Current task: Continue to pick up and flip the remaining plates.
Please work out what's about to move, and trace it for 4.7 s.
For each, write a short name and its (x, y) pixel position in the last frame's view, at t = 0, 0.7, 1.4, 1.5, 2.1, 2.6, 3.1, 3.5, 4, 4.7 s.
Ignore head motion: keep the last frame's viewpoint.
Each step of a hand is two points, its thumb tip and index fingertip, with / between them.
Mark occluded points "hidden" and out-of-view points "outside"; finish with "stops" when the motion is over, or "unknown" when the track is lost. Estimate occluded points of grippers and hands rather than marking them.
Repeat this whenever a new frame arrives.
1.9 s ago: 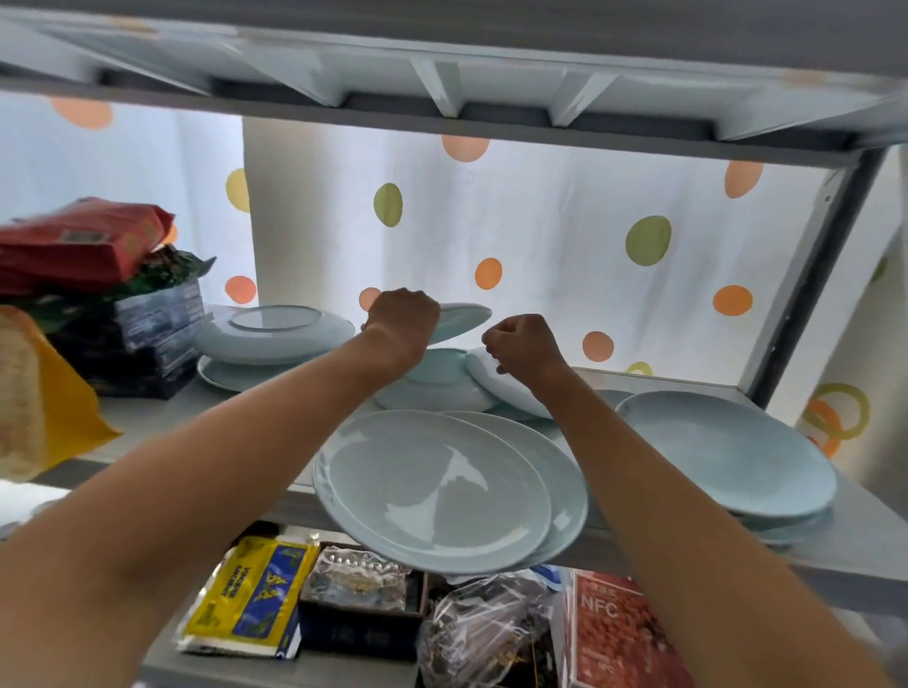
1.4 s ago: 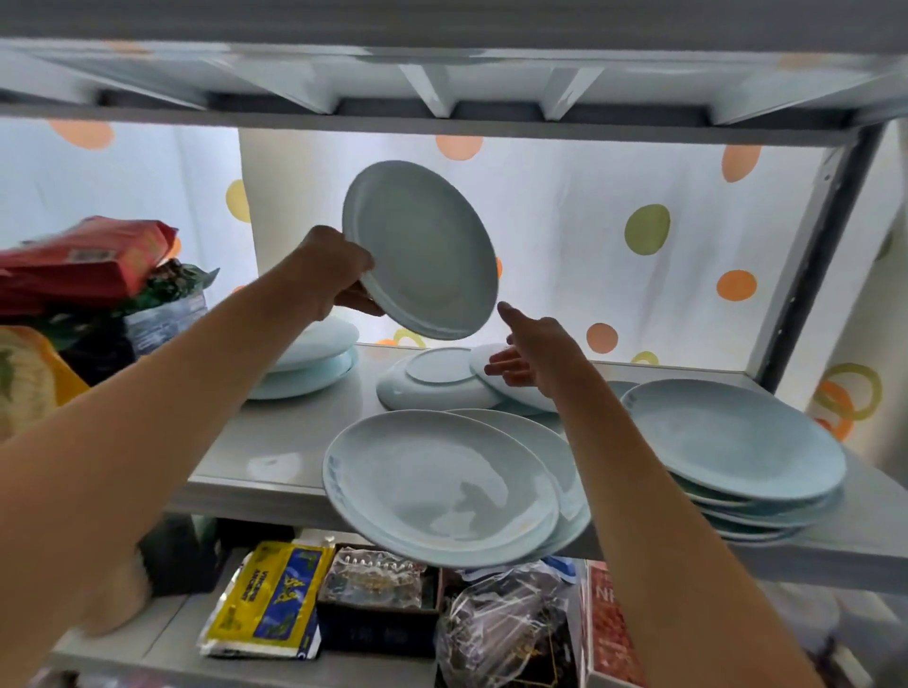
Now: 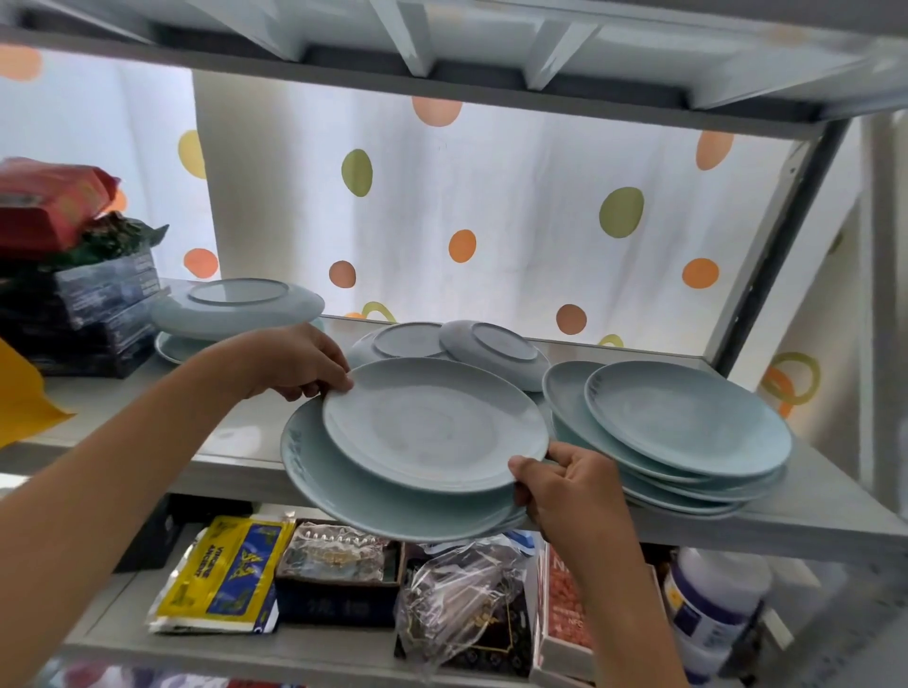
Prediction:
pale blue ceramic plate: (436, 424) (445, 434) stops
small pale blue plate with lettering: (494, 353) (494, 353) (494, 353) (494, 353) (526, 331) (552, 323) (583, 248) (648, 219) (663, 327) (636, 392)
left hand: (348, 388)/(344, 389) (368, 378)/(357, 382) (457, 321)/(471, 325) (454, 324)/(481, 321) (464, 362)/(492, 352) (494, 335)/(495, 330) (510, 250)/(512, 249) (563, 233)/(566, 232) (543, 298)/(530, 303) (533, 355)/(518, 360)
right hand: (510, 458)/(507, 466) (524, 447)/(547, 464) (535, 343)/(559, 363) (533, 333)/(551, 341) (543, 314)/(556, 322) (556, 321)/(555, 333) (601, 298)/(614, 300) (683, 280)/(673, 281) (706, 356)/(702, 364) (691, 409)/(704, 432)

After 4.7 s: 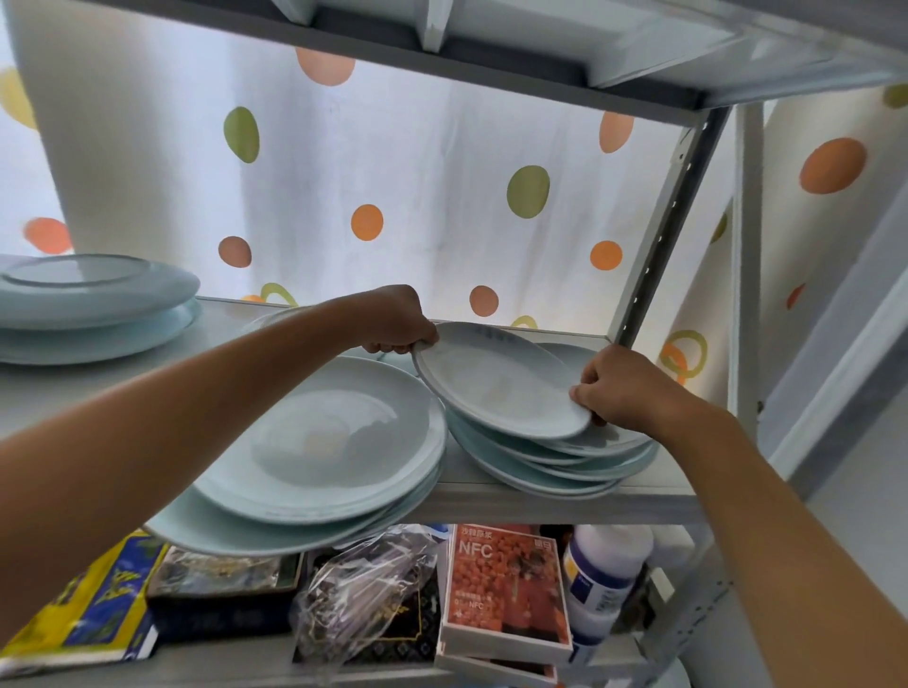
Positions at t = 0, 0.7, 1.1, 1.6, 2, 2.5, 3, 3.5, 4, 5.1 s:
small pale blue plate with lettering: (501, 379) (517, 387) (511, 382) stops
pale blue ceramic plate: (277, 316) (277, 316) (277, 316) (277, 316) (260, 324) (251, 298) (228, 209) (203, 252) (211, 284) (248, 415)
left hand: (425, 339)/(406, 345) (448, 324)/(423, 347) (312, 300)/(302, 316) (272, 349)/(255, 323) (272, 352)/(248, 330) (254, 342)/(250, 333) (265, 254)/(266, 219) (174, 135)/(227, 262) (121, 266)/(137, 276) (132, 369)/(113, 395)
right hand: (579, 390)/(591, 412) (592, 395)/(613, 406) (518, 316)/(516, 321) (363, 324)/(378, 326) (349, 317)/(379, 316) (348, 282)/(352, 289) (289, 168)/(301, 167) (204, 210)/(205, 210) (211, 235)/(261, 287) (356, 370)/(354, 369)

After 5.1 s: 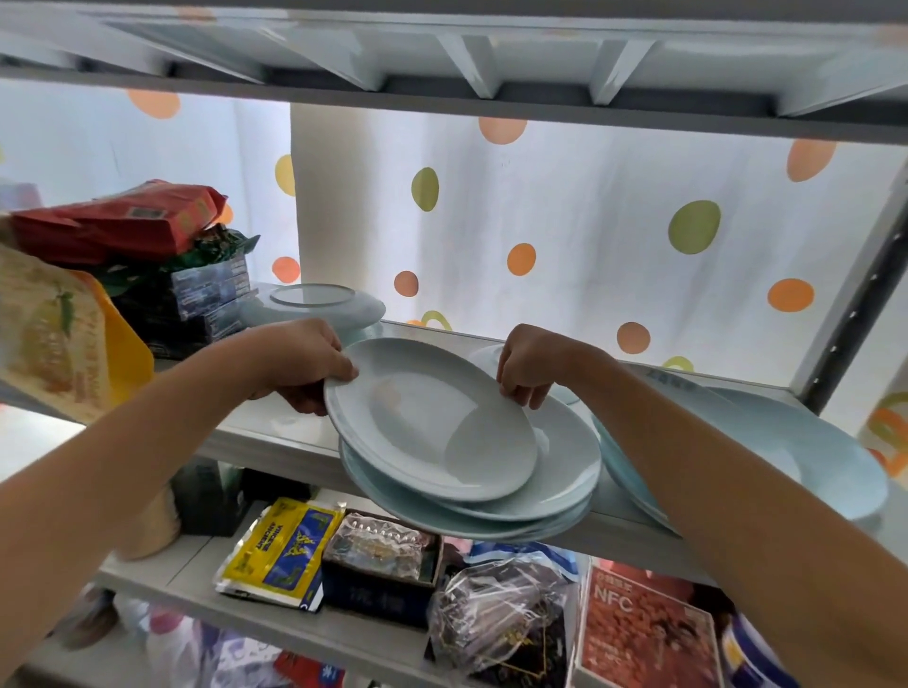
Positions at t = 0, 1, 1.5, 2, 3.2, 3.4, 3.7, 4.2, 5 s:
small pale blue plate: (485, 360) (485, 360) (485, 360) (517, 338) (654, 286) (712, 314) (741, 382) (721, 433) (717, 420)
left hand: (354, 371)/(341, 389) (444, 307)/(430, 316) (484, 356)/(487, 342) (478, 367)/(496, 344) (566, 287)/(572, 281) (613, 302)/(620, 298) (642, 351)/(637, 345) (643, 395)/(633, 393) (676, 340)/(669, 351)
right hand: (512, 392)/(509, 392) (535, 331)/(544, 334) (556, 332)/(572, 339) (567, 340)/(572, 344) (754, 307)/(747, 286) (860, 339)/(831, 317) (868, 407)/(894, 376) (861, 438)/(876, 422) (878, 396)/(876, 391)

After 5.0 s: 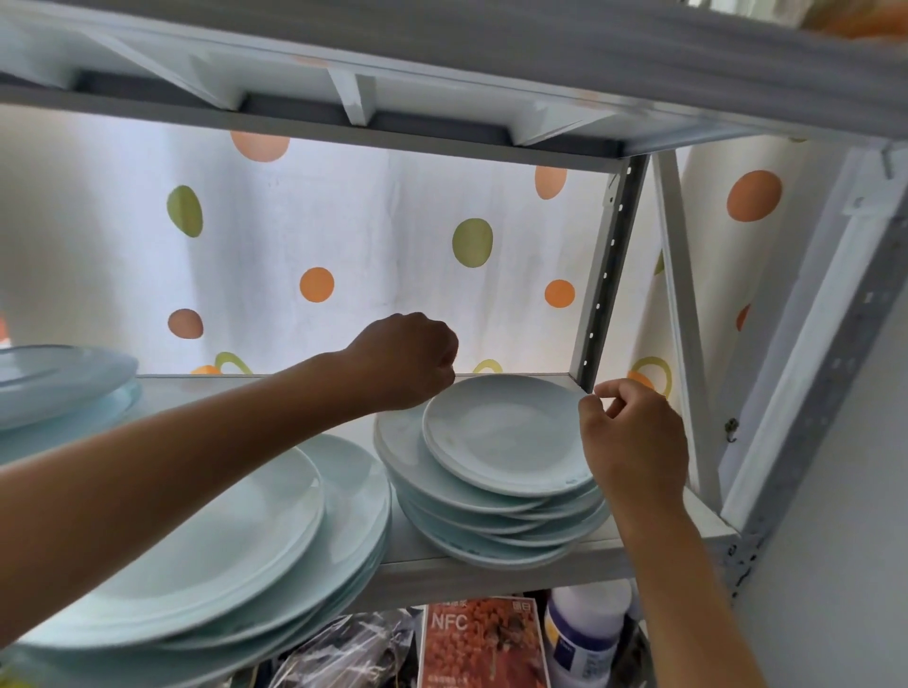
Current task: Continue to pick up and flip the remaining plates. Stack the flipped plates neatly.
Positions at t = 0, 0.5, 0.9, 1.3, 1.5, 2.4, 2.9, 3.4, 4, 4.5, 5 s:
pale blue plate with lettering: (50, 377) (50, 377) (50, 377) (50, 377) (50, 377) outside outside outside outside outside (265, 374)
left hand: (443, 362)/(439, 374) (267, 335)/(267, 346) outside (2, 437)/outside outside outside outside outside outside (2, 296)/(8, 259) (91, 361)/(126, 327)
right hand: (596, 388)/(597, 381) (352, 344)/(352, 354) (124, 342)/(161, 360) (84, 364)/(104, 361) (43, 365)/(96, 357) (16, 387)/(69, 388) (21, 394)/(51, 390) (56, 379)/(93, 381) (78, 314)/(87, 308) (291, 281)/(271, 333) (353, 365)/(328, 354)

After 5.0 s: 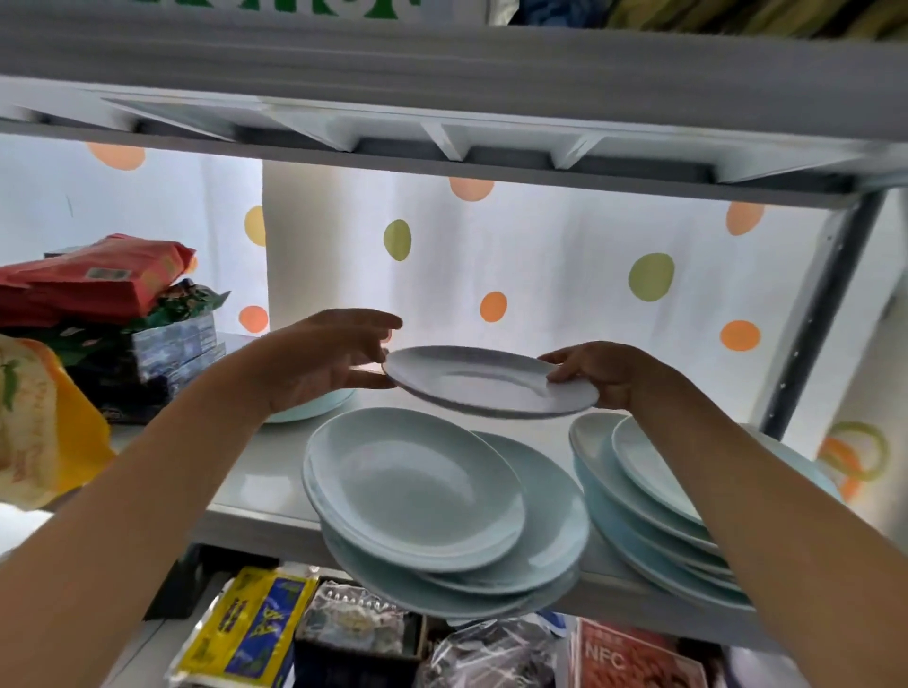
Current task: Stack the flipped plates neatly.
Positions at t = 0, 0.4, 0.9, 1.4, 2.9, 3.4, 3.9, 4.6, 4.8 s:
pale blue plate with lettering: (490, 380) (459, 415) (455, 452) (462, 473) (523, 526) stops
pale blue plate with lettering: (271, 373) (271, 373) (271, 373) (271, 373) (253, 363) (277, 350) (330, 299) (416, 376) (415, 415)
left hand: (395, 353)/(409, 330) (366, 390)/(366, 377) (364, 425)/(357, 414) (380, 448)/(364, 444) (251, 399)/(274, 395) (283, 372)/(281, 373) (304, 295)/(287, 281) (349, 342)/(334, 322) (338, 388)/(324, 379)
right hand: (550, 383)/(527, 370) (526, 407)/(512, 384) (521, 432)/(510, 419) (502, 413)/(511, 413) (359, 373)/(349, 354) (351, 357)/(355, 360) (420, 308)/(426, 314) (495, 430)/(489, 414) (500, 449)/(489, 438)

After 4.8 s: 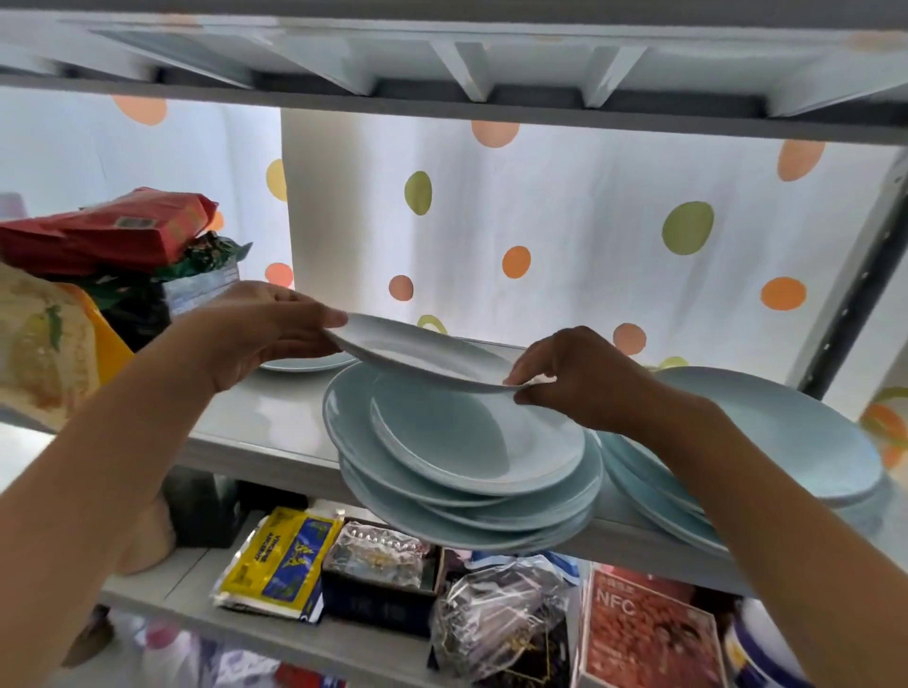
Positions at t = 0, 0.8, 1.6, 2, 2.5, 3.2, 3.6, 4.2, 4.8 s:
pale blue plate with lettering: (426, 355) (424, 398) stops
small pale blue plate with lettering: (305, 360) (305, 360) (305, 360) (305, 360) (298, 333) (314, 305) (373, 231) (580, 282) (696, 388)
left hand: (350, 327)/(340, 323) (342, 346)/(320, 349) (303, 333)/(310, 331) (325, 366)/(315, 320) (332, 372)/(325, 340) (287, 300)/(309, 281) (339, 219)/(356, 197) (529, 234)/(523, 211) (612, 350)/(599, 352)
right hand: (514, 397)/(504, 386) (545, 410)/(495, 412) (421, 322)/(396, 337) (396, 303)/(382, 318) (398, 301)/(393, 307) (409, 292)/(395, 303) (436, 262)/(461, 229) (656, 262)/(656, 252) (743, 365)/(733, 364)

